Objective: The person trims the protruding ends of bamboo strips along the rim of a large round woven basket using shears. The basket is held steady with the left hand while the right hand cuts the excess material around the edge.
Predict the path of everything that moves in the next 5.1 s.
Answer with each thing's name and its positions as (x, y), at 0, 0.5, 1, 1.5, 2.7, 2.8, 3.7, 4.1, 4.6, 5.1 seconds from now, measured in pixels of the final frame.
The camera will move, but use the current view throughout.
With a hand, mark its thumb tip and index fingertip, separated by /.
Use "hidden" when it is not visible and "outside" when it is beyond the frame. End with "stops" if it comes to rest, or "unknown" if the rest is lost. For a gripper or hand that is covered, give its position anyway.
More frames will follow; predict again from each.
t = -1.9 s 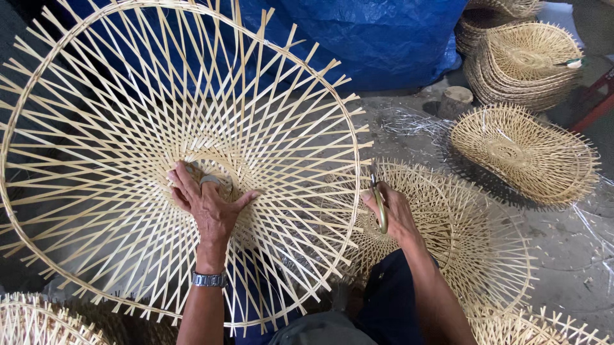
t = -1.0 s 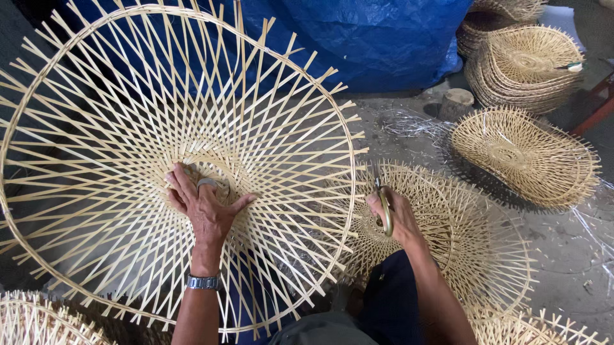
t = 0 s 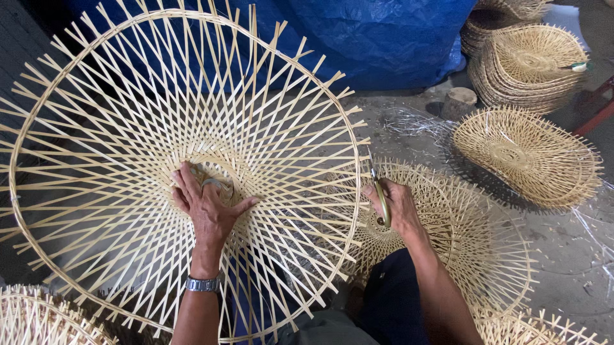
large round woven bamboo basket: (205, 180) (204, 181) (207, 183) (207, 184) (219, 164) (220, 168) stops
left hand: (257, 201)/(224, 191) (255, 201)/(225, 188) (258, 205)/(224, 197) (256, 209)/(222, 197) (267, 181)/(222, 160) (268, 183)/(221, 160) (269, 187)/(228, 172) (268, 185)/(228, 173) (267, 186)/(229, 177) (268, 191)/(233, 173)
right hand: (370, 189)/(376, 200) (372, 194)/(379, 200) (369, 185)/(378, 194) (366, 202)/(363, 204) (375, 192)/(378, 199) (372, 189)/(377, 199) (372, 187)/(379, 200) (371, 190)/(382, 201) (374, 196)/(380, 209) (372, 188)/(380, 195)

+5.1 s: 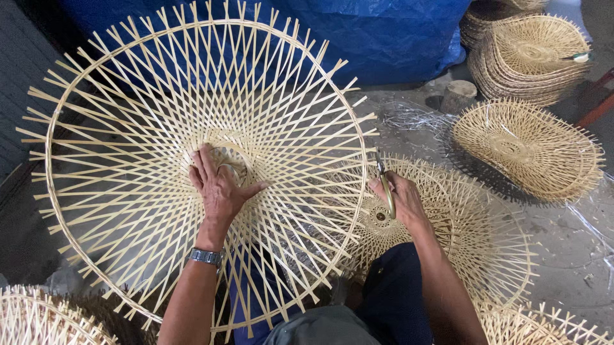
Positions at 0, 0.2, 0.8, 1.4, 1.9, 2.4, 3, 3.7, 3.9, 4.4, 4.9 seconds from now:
large round woven bamboo basket: (220, 166) (220, 166) (218, 165) (220, 168) (220, 170) (224, 178) (217, 178) (222, 170) (223, 170) (218, 173) (226, 173)
brass-handled shears: (385, 183) (385, 182) (389, 186) (384, 180) (383, 181) (376, 199) (385, 209) (381, 170) (381, 171) (402, 184) (412, 156)
left hand: (268, 186)/(233, 169) (268, 186)/(232, 171) (265, 186)/(229, 169) (267, 192)/(231, 170) (267, 193)/(233, 174) (266, 202)/(236, 182) (265, 194)/(219, 174) (272, 184)/(224, 169) (272, 188)/(225, 169) (265, 192)/(223, 174) (271, 192)/(235, 181)
right hand: (373, 182)/(381, 189) (372, 180)/(381, 191) (378, 185)/(384, 193) (373, 181)/(384, 194) (371, 182)/(385, 196) (360, 202)/(357, 208) (371, 212)/(382, 209) (371, 175)/(393, 182) (370, 177)/(384, 188) (389, 189)/(400, 196) (383, 157)/(392, 149)

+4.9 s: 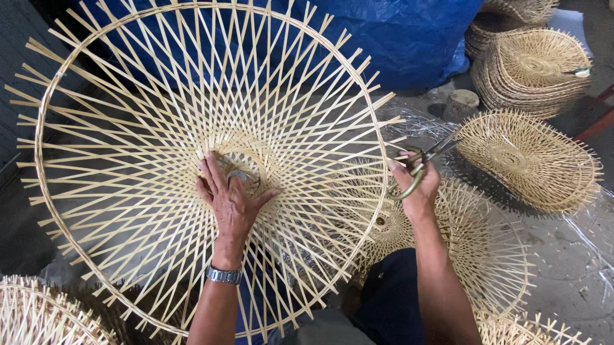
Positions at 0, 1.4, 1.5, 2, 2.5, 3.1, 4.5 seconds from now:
large round woven bamboo basket: (233, 172) (234, 164) (236, 164) (239, 168) (224, 164) stops
brass-handled shears: (420, 163) (425, 164) (422, 161) (433, 155) (421, 189) (387, 193) (383, 199)
left hand: (277, 193)/(241, 181) (275, 186)/(241, 165) (278, 189)/(241, 166) (277, 194)/(246, 177) (268, 184)/(232, 174) (268, 183)/(227, 169) (271, 189)/(228, 171)
right hand: (391, 163)/(400, 155) (396, 168)/(411, 153) (390, 163)/(405, 150) (407, 159)/(408, 155) (409, 184)/(403, 184) (375, 194)/(385, 197) (374, 198)/(379, 211)

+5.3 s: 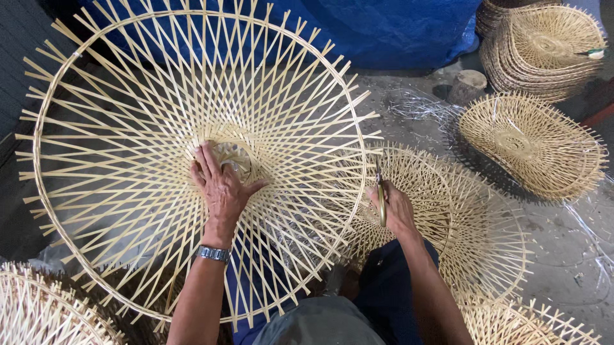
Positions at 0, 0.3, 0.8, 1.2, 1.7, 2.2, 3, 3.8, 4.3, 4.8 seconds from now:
large round woven bamboo basket: (225, 160) (226, 160) (227, 162) (230, 167) (227, 167) (226, 165) (228, 165) (228, 170) stops
brass-handled shears: (380, 190) (381, 185) (379, 195) (381, 201) (382, 193) (383, 192) (385, 182) (382, 187) (385, 185) (393, 191)
left hand: (269, 183)/(227, 166) (268, 184)/(228, 166) (269, 186)/(229, 167) (271, 190)/(234, 175) (272, 193)/(232, 174) (270, 190)/(231, 175) (270, 191)/(231, 175) (270, 196)/(236, 182) stops
right hand: (369, 189)/(378, 196) (370, 184)/(380, 193) (370, 194)/(375, 201) (371, 201)/(375, 205) (370, 192)/(380, 200) (371, 191)/(376, 203) (374, 181)/(385, 194) (372, 187)/(378, 202) (374, 181)/(379, 196) (382, 191)/(390, 197)

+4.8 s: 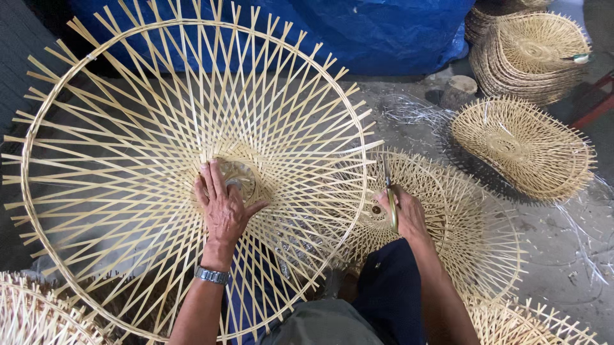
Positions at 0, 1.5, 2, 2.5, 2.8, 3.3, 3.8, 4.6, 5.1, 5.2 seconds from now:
large round woven bamboo basket: (226, 179) (233, 186) (244, 182) (218, 148) (218, 150) (219, 153) (213, 155) stops
brass-handled shears: (390, 194) (384, 196) (388, 201) (406, 200) (390, 188) (389, 180) (393, 189) (387, 177) stops
left hand: (268, 204)/(234, 186) (271, 207)/(235, 189) (286, 192)/(257, 187) (272, 162)/(223, 149) (273, 166)/(223, 149) (274, 168)/(224, 154) (267, 172)/(217, 157) (268, 175)/(220, 164) stops
right hand: (379, 194)/(387, 199) (364, 195)/(369, 188) (368, 201)/(372, 200) (396, 198)/(393, 198) (380, 185)/(383, 190) (379, 175)/(379, 188) (386, 184)/(386, 190) (376, 173)/(378, 185) (376, 173)/(380, 190) (375, 176)/(379, 191)

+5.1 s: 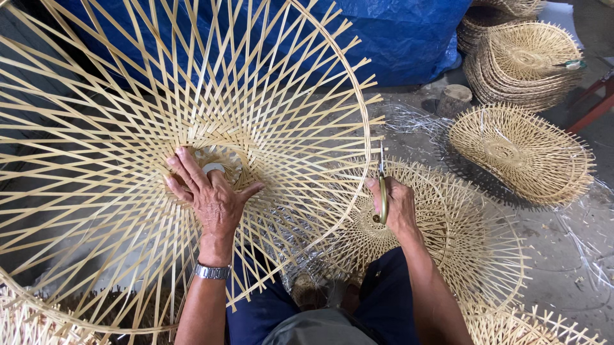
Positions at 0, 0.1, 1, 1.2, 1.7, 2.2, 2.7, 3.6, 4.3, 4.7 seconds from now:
large round woven bamboo basket: (209, 169) (210, 169) (209, 180) (208, 181) (207, 183) (207, 186) (208, 189) (202, 174) stops
brass-handled shears: (382, 184) (381, 186) (383, 191) (381, 190) (383, 191) (382, 188) (386, 206) (391, 202) (383, 194) (386, 199)
left hand: (263, 186)/(217, 177) (262, 186)/(216, 175) (259, 199)/(213, 180) (259, 199)/(212, 180) (258, 201)/(212, 187) (257, 206)/(212, 189) (255, 204)/(211, 192) (256, 188)/(210, 179) (254, 191)/(208, 181) (251, 191)/(206, 180)
right hand: (372, 181)/(376, 198) (371, 183)/(376, 198) (373, 187)/(377, 199) (372, 188)/(375, 200) (374, 189)/(377, 198) (371, 186)/(377, 201) (370, 207)/(363, 208) (382, 199)/(379, 205) (373, 191)/(374, 197) (377, 199)/(377, 205)

